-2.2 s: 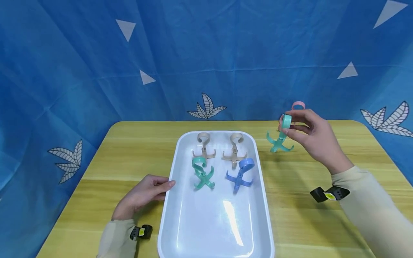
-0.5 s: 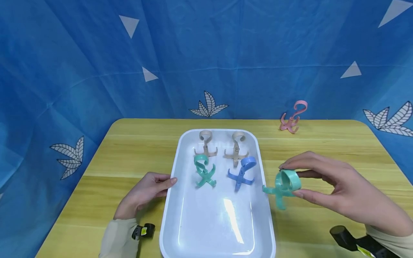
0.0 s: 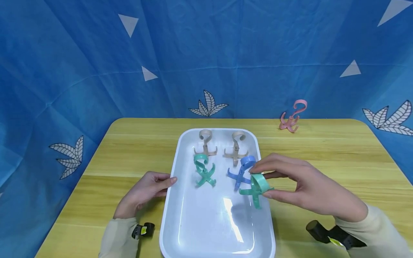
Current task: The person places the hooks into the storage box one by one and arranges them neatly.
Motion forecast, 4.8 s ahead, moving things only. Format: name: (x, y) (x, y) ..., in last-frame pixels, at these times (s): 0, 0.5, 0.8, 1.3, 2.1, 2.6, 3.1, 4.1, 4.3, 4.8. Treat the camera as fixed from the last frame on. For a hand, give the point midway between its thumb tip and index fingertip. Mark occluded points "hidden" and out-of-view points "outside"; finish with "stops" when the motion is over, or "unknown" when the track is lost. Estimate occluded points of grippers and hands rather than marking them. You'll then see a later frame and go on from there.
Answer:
green plastic hook: (256, 189) (235, 195) (221, 205) (206, 197) stops
right hand: (258, 184) (235, 189) (220, 199) (205, 192) (204, 188) (212, 180) (228, 171) (281, 134) (288, 128) (302, 114)

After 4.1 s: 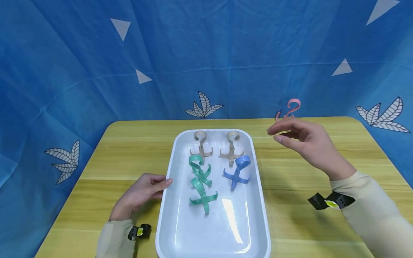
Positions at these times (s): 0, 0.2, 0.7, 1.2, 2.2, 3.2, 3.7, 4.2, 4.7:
pink plastic hook: (287, 114) (287, 114) (287, 114) (287, 114) (285, 117) (293, 125) (292, 142) (284, 159) (282, 170)
right hand: (274, 134) (281, 127) (295, 113) (299, 101) (297, 102) (306, 107) (307, 124) (300, 142) (295, 156)

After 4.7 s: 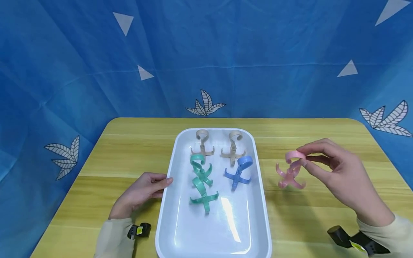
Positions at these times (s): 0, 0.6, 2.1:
pink plastic hook: (291, 171) (273, 184) (238, 202)
right hand: (299, 157) (285, 170) (244, 196)

